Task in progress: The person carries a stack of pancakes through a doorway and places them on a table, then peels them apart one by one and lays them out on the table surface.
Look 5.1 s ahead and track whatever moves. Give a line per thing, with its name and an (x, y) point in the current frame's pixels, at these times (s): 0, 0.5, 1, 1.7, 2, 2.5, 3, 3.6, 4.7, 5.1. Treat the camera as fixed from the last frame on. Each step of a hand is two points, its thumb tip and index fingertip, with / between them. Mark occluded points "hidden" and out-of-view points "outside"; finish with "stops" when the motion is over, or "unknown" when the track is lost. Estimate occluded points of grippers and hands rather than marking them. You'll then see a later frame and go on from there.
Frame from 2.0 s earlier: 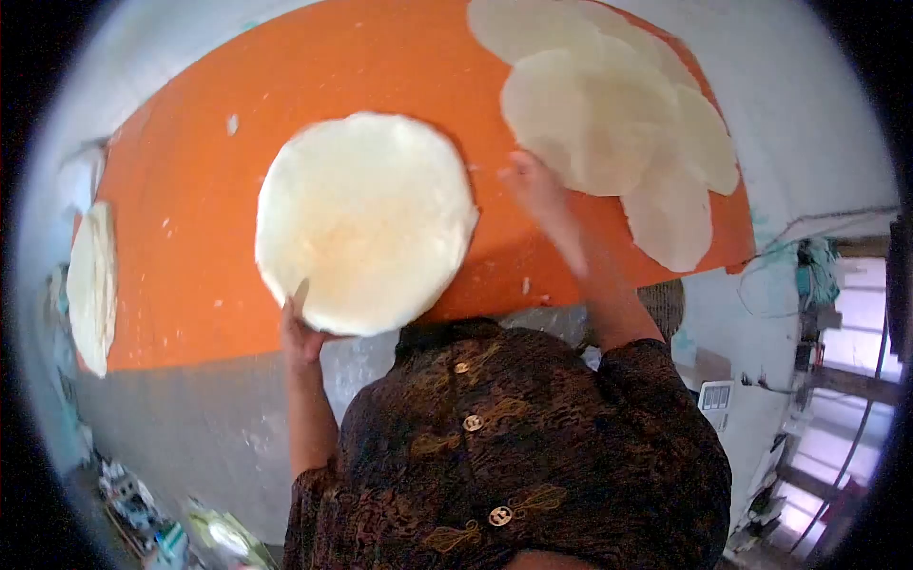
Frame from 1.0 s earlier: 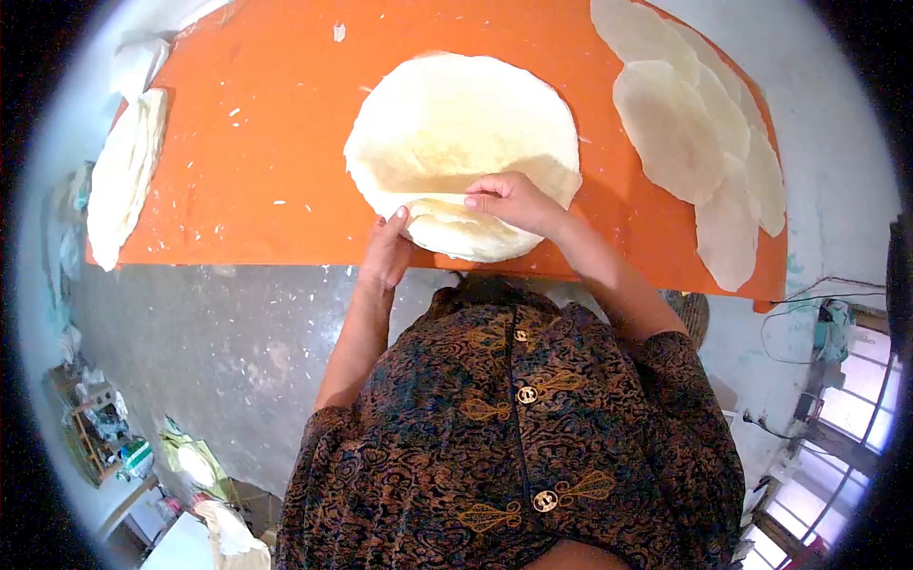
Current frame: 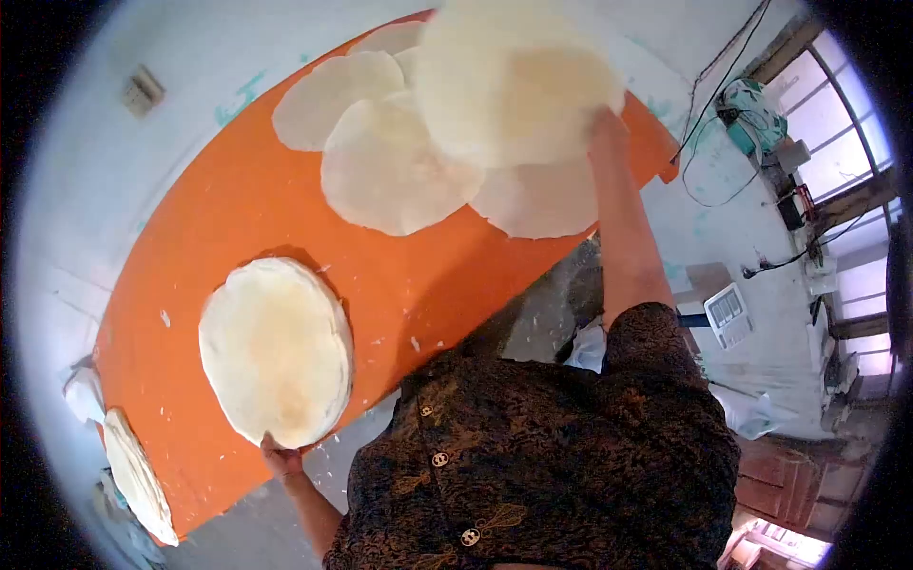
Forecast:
stack of pancakes: (275, 352) (277, 353) (256, 371) (257, 378) (269, 383) (273, 358) (257, 374) (256, 377) (252, 388) (258, 386)
thin round pancake: (516, 78) (554, 139) (554, 139) (554, 139) (554, 139) (554, 139) (554, 139) (554, 139) hidden hidden
thin round pancake: hidden hidden (279, 342) (268, 335) (256, 260) (466, 199) stops
thin round pancake: hidden hidden hidden hidden hidden hidden (261, 367) (260, 368) (202, 169) (292, 120)
left hand: (266, 433)/(270, 422) (265, 434)/(270, 421) (267, 445)/(271, 437) (262, 440)/(273, 432) (264, 433)/(271, 420) (266, 431)/(275, 419) (266, 446)/(269, 435) (268, 441)/(273, 434) (230, 454)/(236, 447) (232, 456)/(239, 450)
right hand: (599, 111)/(597, 108) (483, 182)/(491, 163) (295, 437)/(277, 420) (273, 414)/(269, 407) (263, 285)/(267, 281) (509, 245)/(516, 233) (287, 445)/(269, 426) (288, 432)/(282, 417) (196, 104)/(206, 102) (296, 147)/(307, 143)

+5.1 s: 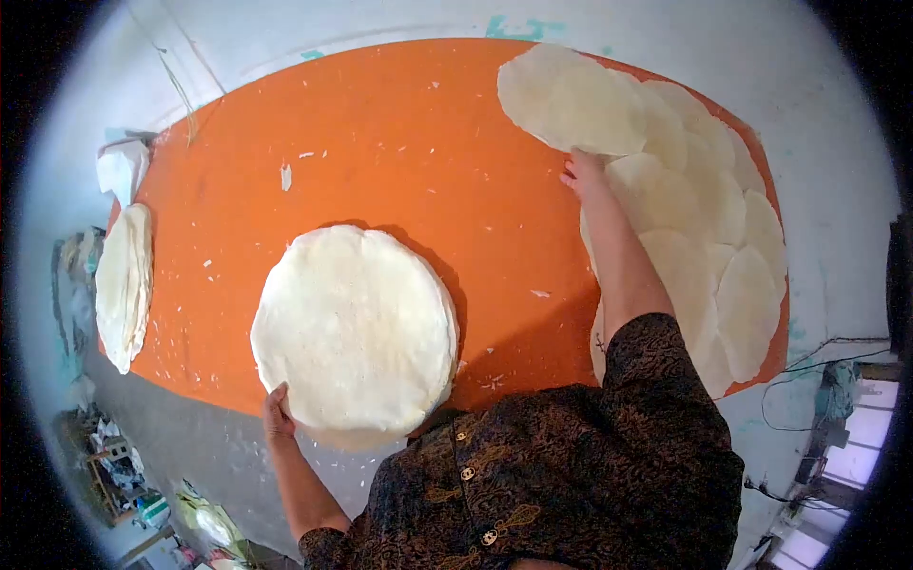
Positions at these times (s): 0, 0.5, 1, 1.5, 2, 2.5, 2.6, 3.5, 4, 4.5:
stack of pancakes: (355, 332) (343, 348) (307, 371) (335, 372) (350, 347) (339, 356) (331, 357) (309, 378) (320, 368) (329, 348)
thin round pancake: hidden hidden (322, 354) (329, 310) (596, 149) (570, 205) (570, 205) (570, 205) (570, 205) hidden
thin round pancake: hidden hidden hidden hidden hidden hidden (331, 355) (314, 364) (319, 353) (463, 321)
left hand: (281, 388)/(287, 379) (268, 400)/(285, 384) (263, 408)/(287, 391) (281, 396)/(292, 383) (282, 397)/(291, 382) (277, 407)/(290, 391) (276, 412)/(287, 397) (277, 415)/(290, 403) (285, 405)/(298, 393) (266, 378)/(276, 368)
right hand: (575, 146)/(580, 147) (386, 317)/(391, 295) (294, 429)/(292, 401) (298, 334)/(308, 334) (669, 206)/(675, 201) (336, 400)/(337, 376) (311, 435)/(304, 406) (301, 430)/(307, 421) (303, 419)/(306, 409) (557, 351)/(564, 339)

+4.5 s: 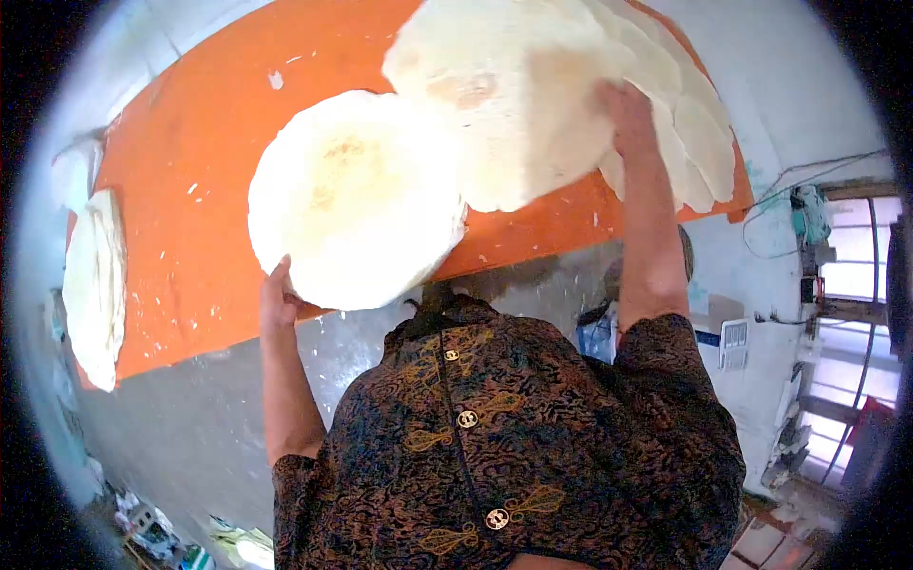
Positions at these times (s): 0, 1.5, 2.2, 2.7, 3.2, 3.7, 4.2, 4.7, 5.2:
stack of pancakes: (355, 202) (340, 202) (292, 232) (291, 224) (257, 235) (254, 238) (265, 227) (292, 231) (292, 228)
thin round pancake: (506, 100) (546, 155) stops
thin round pancake: hidden (326, 179) outside (434, 0) stops
thin round pancake: hidden hidden hidden hidden (251, 234) (250, 234) (265, 213) (387, 40) (502, 48)
left hand: (287, 258)/(294, 251) (292, 257)/(295, 248) (224, 301)/(229, 296) (217, 297)/(227, 286) (203, 295)/(223, 275) (206, 300)/(228, 281) (218, 293)/(229, 284) (232, 300)/(240, 290) (230, 300)/(239, 288)
right hand: (593, 89)/(592, 89) (325, 237)/(326, 236) outside (389, 70)/(393, 64) (241, 316)/(236, 267) (240, 298)/(242, 281) (254, 284)/(256, 286) outside (478, 86)/(493, 75)

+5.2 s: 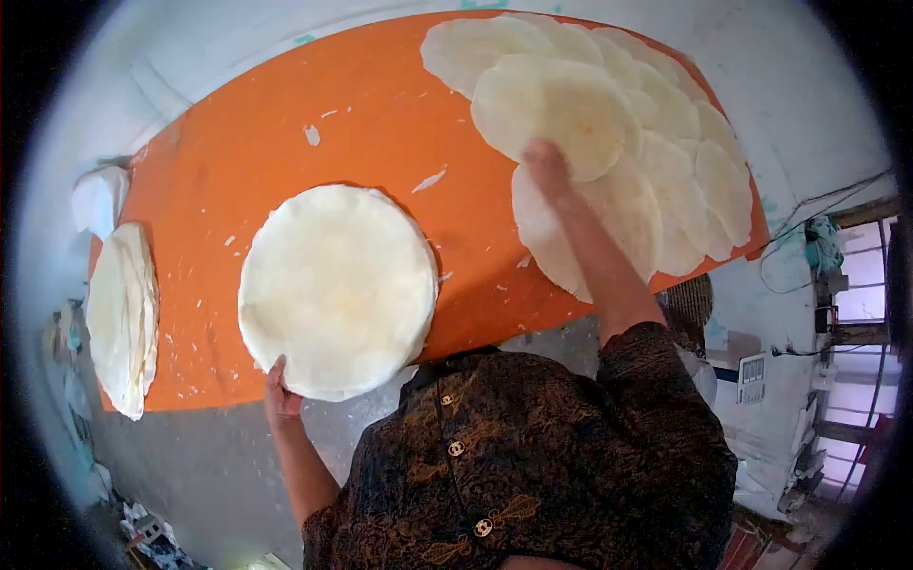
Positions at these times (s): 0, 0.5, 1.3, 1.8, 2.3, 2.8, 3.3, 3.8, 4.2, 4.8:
stack of pancakes: (338, 292) (307, 311) (310, 308) (330, 303) (336, 299) (306, 313) (328, 316) (322, 298) (320, 298) (286, 324)
thin round pancake: hidden (294, 319) (297, 309) (431, 188) (554, 234) (528, 261) stops
thin round pancake: hidden hidden hidden hidden hidden (314, 301) (316, 265) (463, 95) (475, 158) (475, 158)
left hand: (279, 360)/(286, 347) (257, 370)/(277, 348) (267, 358)/(279, 347) (277, 354)/(288, 345) (275, 360)/(286, 345) (261, 373)/(280, 350) (277, 355)/(285, 345) (260, 353)/(269, 345) (251, 365)/(267, 348) (245, 378)/(265, 354)
right hand: (518, 157)/(531, 144) (295, 386)/(287, 349) (293, 358)/(298, 349) (523, 168)/(521, 165) (576, 251)/(598, 239) (293, 389)/(289, 351) (288, 299)/(294, 298) (550, 64)/(561, 65) (482, 167)/(485, 166) (282, 393)/(276, 356)

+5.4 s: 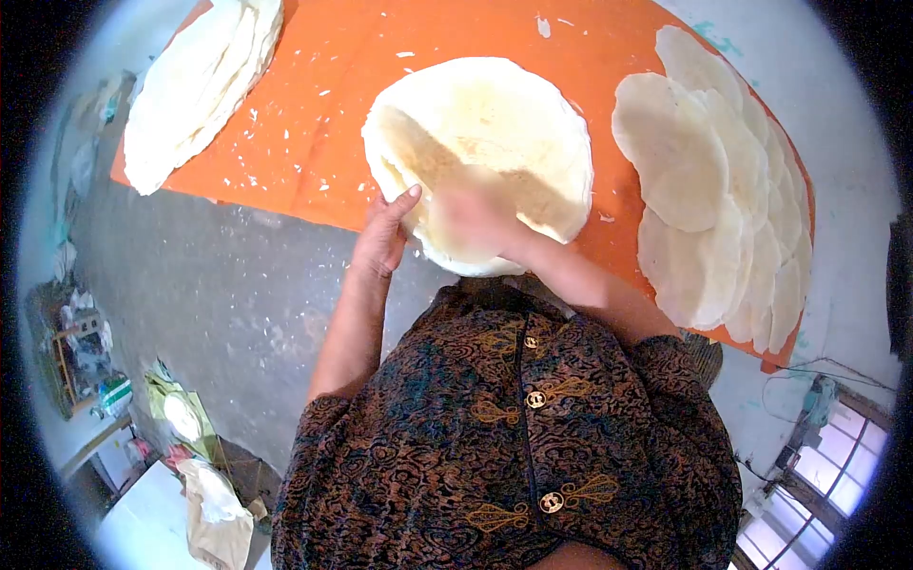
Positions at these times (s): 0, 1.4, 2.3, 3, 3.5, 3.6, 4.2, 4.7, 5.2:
stack of pancakes: (478, 162) (422, 162) (422, 155) (414, 168) (429, 157) (427, 159) (428, 159) (404, 154) (392, 159)
thin round pancake: (481, 157) (678, 21) (646, 40) (646, 40) (646, 40) (646, 40) (646, 40) hidden hidden
thin round pancake: hidden hidden (424, 153) (435, 131) outside outside (594, 7) stops
left hand: (414, 188)/(411, 173) (316, 180)/(322, 180) (323, 190)/(346, 174) (339, 204)/(346, 197) (340, 206)/(350, 199) (339, 207)/(347, 202) (340, 207)/(347, 203) (320, 195)/(346, 184) (337, 189)/(352, 179)
right hand: (448, 217)/(444, 204) (703, 71)/(698, 69) (373, 231)/(376, 162) (424, 136)/(431, 143) outside outside (612, 58)/(610, 57) (353, 229)/(364, 173) (376, 198)/(381, 190)

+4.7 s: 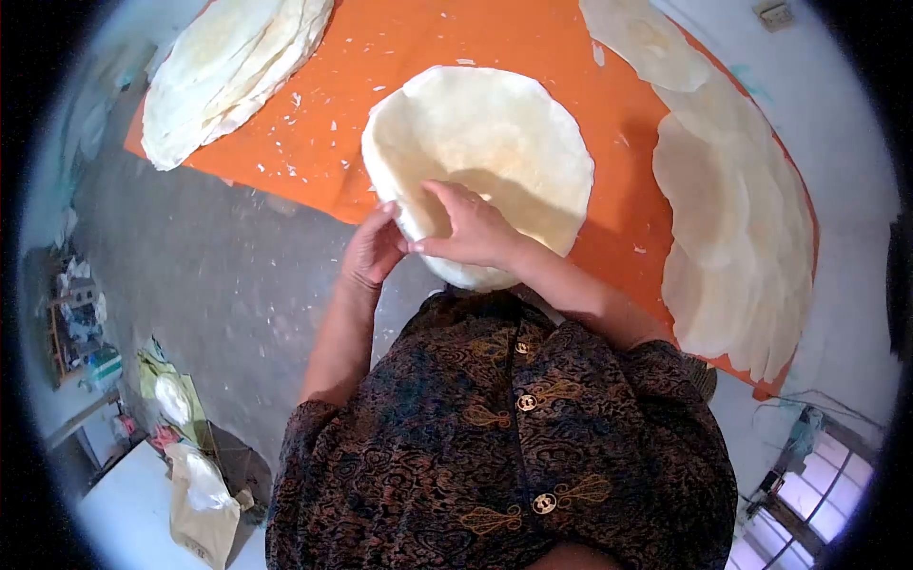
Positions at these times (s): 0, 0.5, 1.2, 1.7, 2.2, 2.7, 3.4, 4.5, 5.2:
stack of pancakes: (478, 171) (470, 176) (477, 171) (476, 167) (459, 174) (460, 168) (475, 167) (465, 169) (469, 172)
thin round pancake: (478, 168) (474, 170) (477, 163) (481, 148) (629, 92) (714, 47) (676, 105) stops
thin round pancake: hidden hidden hidden hidden hidden hidden hidden (482, 138) (678, 219)
left hand: (388, 201)/(411, 191) (412, 199)/(420, 188) (384, 196)/(403, 193) (389, 186)/(407, 185) (366, 183)/(373, 186) (359, 186)/(369, 187) (370, 178)/(392, 175) (388, 179)/(394, 173) (377, 191)/(388, 188)
right hand: (421, 241)/(433, 184) (442, 211)/(446, 202) (415, 225)/(433, 213) (422, 197)/(428, 193) (699, 54)/(696, 54) (790, 41)/(775, 33) (575, 158)/(580, 152) (443, 172)/(449, 169) (714, 288)/(723, 307)

